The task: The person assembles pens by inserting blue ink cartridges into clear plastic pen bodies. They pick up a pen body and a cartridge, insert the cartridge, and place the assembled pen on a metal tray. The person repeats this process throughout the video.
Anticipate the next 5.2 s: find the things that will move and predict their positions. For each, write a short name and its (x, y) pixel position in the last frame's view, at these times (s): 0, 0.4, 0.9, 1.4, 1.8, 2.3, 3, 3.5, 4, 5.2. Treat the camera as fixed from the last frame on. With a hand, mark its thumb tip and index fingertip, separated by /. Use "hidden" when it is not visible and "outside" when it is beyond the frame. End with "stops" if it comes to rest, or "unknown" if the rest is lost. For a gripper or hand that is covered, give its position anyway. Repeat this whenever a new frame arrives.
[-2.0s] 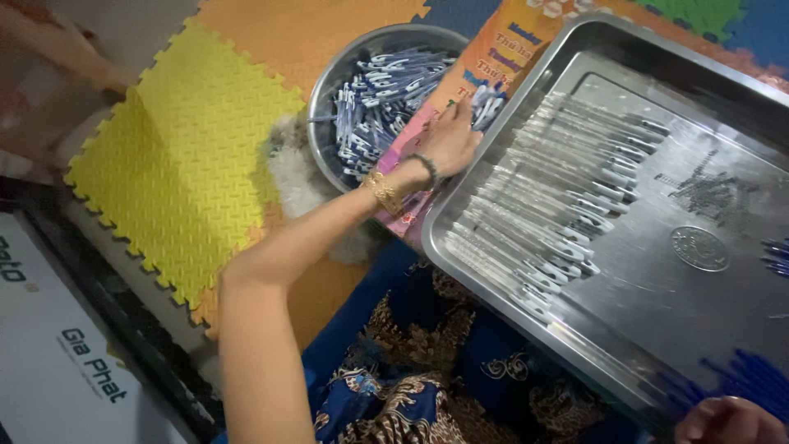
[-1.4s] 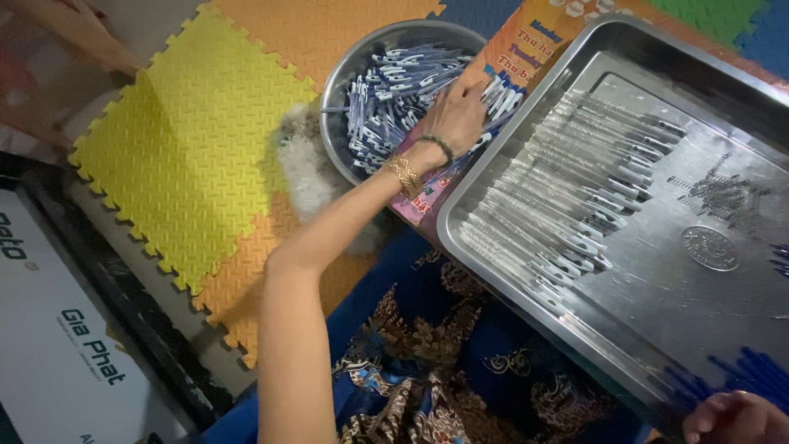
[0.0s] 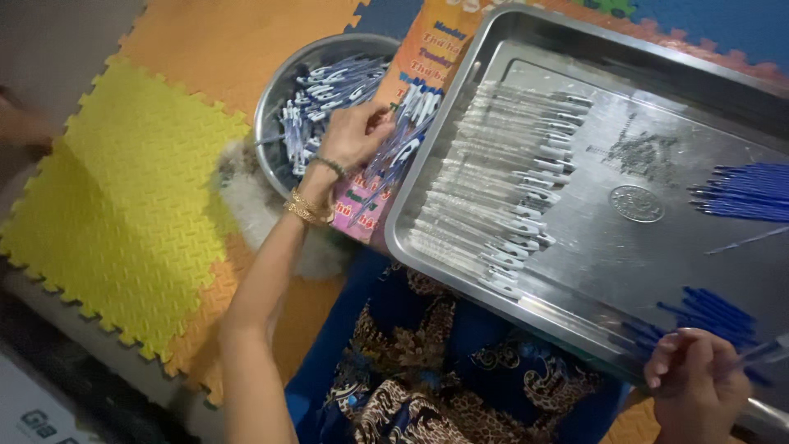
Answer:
blue and white retractable pen: (752, 355) (762, 354) (767, 353) (767, 361) (758, 372) (763, 368) (762, 358) (548, 289) (602, 329) (561, 337)
clear pen body with white clip: hidden hidden hidden hidden hidden hidden (401, 129) (508, 241) hidden (518, 269)
left hand: (388, 127)/(383, 125) (394, 128)/(392, 125) (388, 125)/(388, 112) (293, 72)/(300, 74) (302, 107)/(309, 109) (385, 129)/(384, 120) (403, 157)/(406, 155) (502, 260)/(516, 248) (376, 216)/(393, 205) (519, 301)/(538, 268)
right hand: (694, 340)/(679, 335) (693, 348)/(675, 340) (688, 345)/(673, 339) (700, 348)/(683, 340) (715, 345)/(695, 345) (706, 347)/(688, 342) (693, 346)/(673, 339) (517, 300)/(497, 285) (554, 331)/(532, 322) (525, 340)/(503, 345)

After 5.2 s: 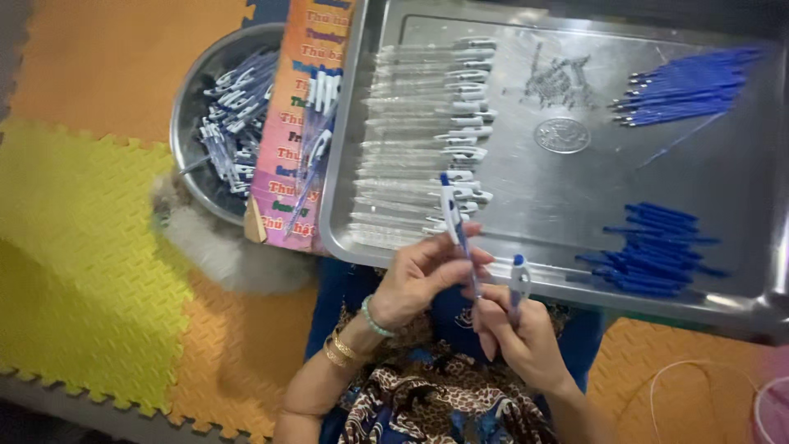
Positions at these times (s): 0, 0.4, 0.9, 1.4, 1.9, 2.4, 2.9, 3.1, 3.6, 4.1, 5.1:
blue and white retractable pen: (517, 289) (601, 288) (598, 264) (606, 266) (609, 285) (602, 324) (601, 210) (665, 190) (661, 222) (620, 172) (721, 132)
clear pen body with white clip: (459, 234) (458, 247) (464, 249) (477, 256) (476, 259) (485, 258) (480, 264) (480, 268) (481, 252) (531, 171) (570, 97)
blue plastic pen plunger: hidden hidden hidden hidden hidden hidden (545, 235) (566, 227) (628, 231) hidden hidden
thin blue ink cartridge: hidden hidden hidden hidden hidden hidden hidden hidden hidden (576, 187) (624, 142)
left hand: (466, 266)/(478, 228) (457, 248)/(480, 213) (466, 250)/(484, 224) (479, 260)/(495, 228) (474, 268)/(481, 233) (483, 255)/(502, 230) (487, 258)/(514, 246) (489, 261)/(515, 248) (493, 250)/(512, 241) (543, 191)/(517, 186) (579, 111)/(566, 95)
right hand: (483, 302)/(466, 311) (564, 309)/(510, 310) (507, 249)/(519, 244) (512, 246)/(523, 241) (501, 249)/(519, 248) (534, 260)/(523, 274) (542, 225)/(532, 238) (596, 206)/(576, 226) (654, 240)/(657, 231) (589, 183)/(559, 189) (684, 153)/(682, 152)

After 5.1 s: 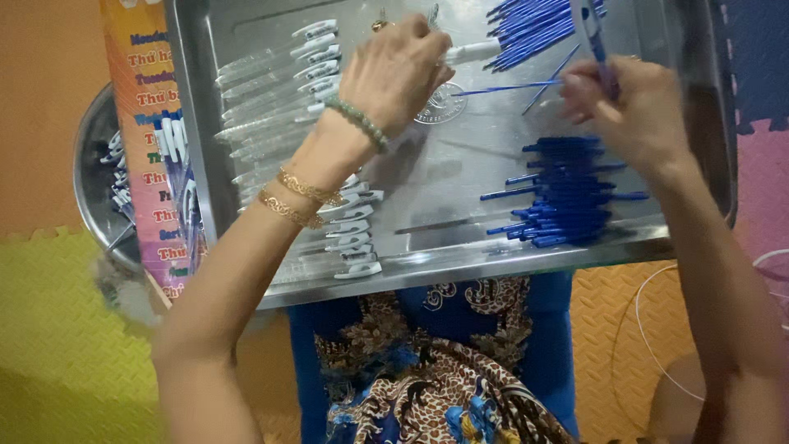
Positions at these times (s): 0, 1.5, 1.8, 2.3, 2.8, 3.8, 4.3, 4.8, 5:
blue and white retractable pen: (597, 47) (542, 69) (563, 67) (458, 155) (374, 134) (464, 210) (454, 228) (435, 327) (467, 292)
clear pen body with white clip: hidden hidden hidden (161, 186) (322, 234) (351, 250) (357, 249) (363, 253) (363, 252)
left hand: (446, 72)/(427, 59) (192, 194)/(186, 189) (192, 195)/(196, 196) (126, 230)/(132, 220) (279, 286)/(286, 268) (355, 258)/(366, 226) (365, 260)/(369, 221) (369, 257)/(373, 214) (366, 255)/(376, 217)
right hand: (568, 82)/(568, 80) (559, 85)/(549, 65) (565, 87)/(570, 79) (433, 175)/(426, 166) (342, 199)/(321, 170) (380, 231)/(392, 215) (362, 241)/(374, 228) (386, 276)/(372, 268) (402, 258)/(397, 257)

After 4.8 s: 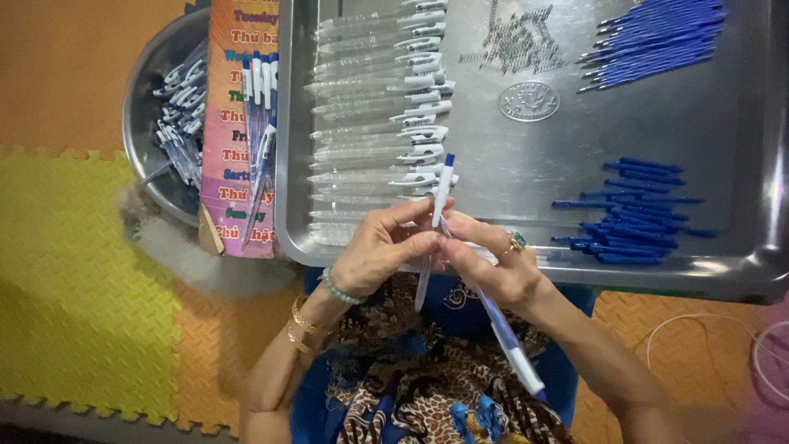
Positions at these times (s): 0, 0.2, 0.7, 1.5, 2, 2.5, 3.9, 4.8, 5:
blue and white retractable pen: (496, 317) (542, 288) (535, 215) (523, 259) (638, 188) (713, 186) (678, 112) (690, 78) (668, 87)
clear pen body with white clip: (434, 231) (431, 232) (454, 225) (449, 227) (452, 207) (465, 183) (512, 147) (488, 4) (473, 70)
blue plastic pen plunger: hidden hidden hidden (500, 216) (543, 189) (626, 199) hidden hidden hidden
thin blue ink cartridge: hidden hidden hidden hidden (510, 196) (560, 192) (626, 134) (658, 85) (657, 91)
left hand: (442, 235)/(449, 195) (434, 234)/(446, 200) (446, 214)/(471, 197) (448, 220)/(473, 221) (441, 216)/(462, 202) (457, 210)/(463, 186) (495, 162)/(498, 157) (449, 39)/(432, 34) (408, 95)/(390, 103)
right hand: (451, 258)/(443, 246) (478, 242)/(473, 240) (487, 187)/(472, 183) (490, 208)/(512, 233) (586, 174)/(585, 212) (671, 183)/(665, 229) (638, 135)/(623, 142) (692, 91)/(695, 73) (659, 106)/(664, 99)

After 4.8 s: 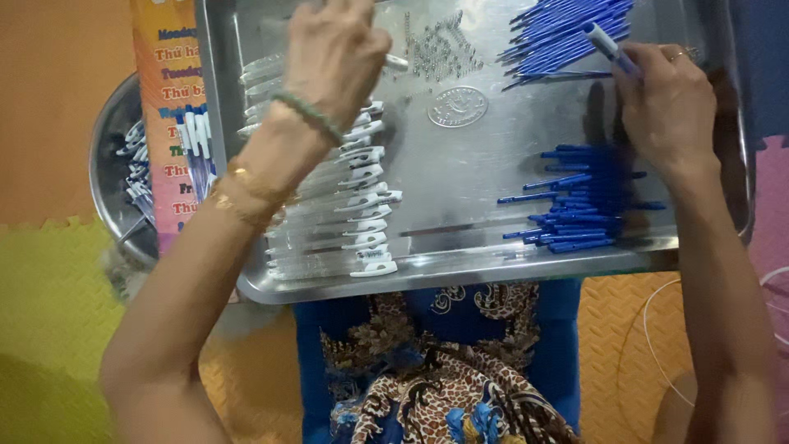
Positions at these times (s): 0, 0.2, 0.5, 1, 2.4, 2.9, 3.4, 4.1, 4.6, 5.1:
blue and white retractable pen: (616, 55) (597, 68) (424, 117) (424, 93) (453, 75) (328, 196) (518, 199) (486, 220) stops
clear pen body with white clip: (345, 47) (315, 125) (272, 192) (194, 212) (194, 212) hidden hidden hidden hidden hidden
clear pen body with white clip: hidden hidden hidden hidden (195, 186) (230, 178) (349, 221) (379, 229) (381, 236) (384, 227)
left hand: (371, 60)/(353, 59) (341, 121)/(324, 132) (314, 175)/(296, 161) (236, 183)/(224, 169) (199, 206)/(208, 174) (222, 174)/(233, 148) (340, 202)/(369, 189) (375, 211)/(396, 197) (375, 210)/(407, 202) (380, 214)/(402, 198)
right hand: (620, 67)/(621, 49) (591, 87)/(596, 80) (436, 131)/(442, 136) (427, 104)/(419, 85) (432, 98)/(439, 107) (345, 169)/(317, 154) (434, 206)/(425, 225) (403, 219)/(410, 212) stops

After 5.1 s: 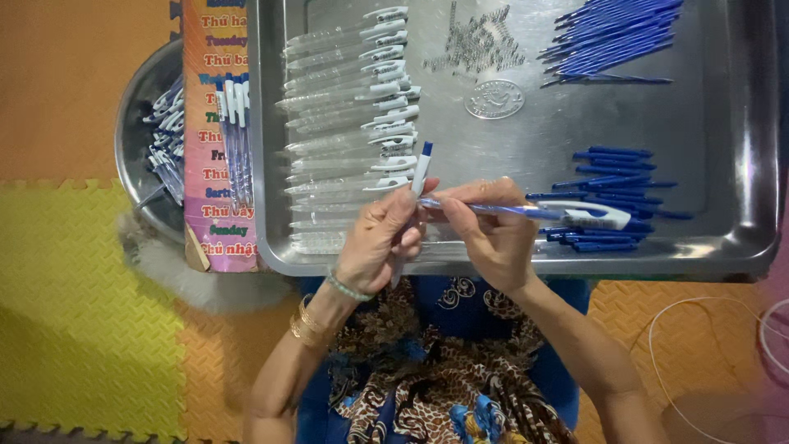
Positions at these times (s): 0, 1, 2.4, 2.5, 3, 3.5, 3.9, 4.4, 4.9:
blue and white retractable pen: (524, 211) (535, 273) (717, 88) (715, 83) (734, 78) (688, 101) (595, 88) (683, 35) (688, 43)
clear pen body with white clip: (412, 210) (418, 202) (428, 216) (427, 214) (430, 201) (422, 187) (435, 158) (418, 39) (353, 47)
thin blue ink cartridge: hidden hidden (527, 177) (524, 177) (526, 166) (507, 167) (529, 149) (582, 70) (602, 89)
left hand: (410, 196)/(432, 183) (414, 185)/(436, 175) (467, 209)/(478, 196) (468, 203)/(476, 207) (477, 182)/(482, 192) (472, 178)/(466, 185) (485, 161)/(484, 159) (434, 55)/(436, 63) (427, 31)/(423, 46)
right hand: (444, 202)/(452, 196) (463, 226)/(454, 222) (650, 117)/(635, 158) (643, 120)/(629, 160) (665, 112)/(654, 145) (677, 126)/(663, 154) (572, 135)/(567, 152) (642, 42)/(637, 59) (668, 59)/(664, 70)

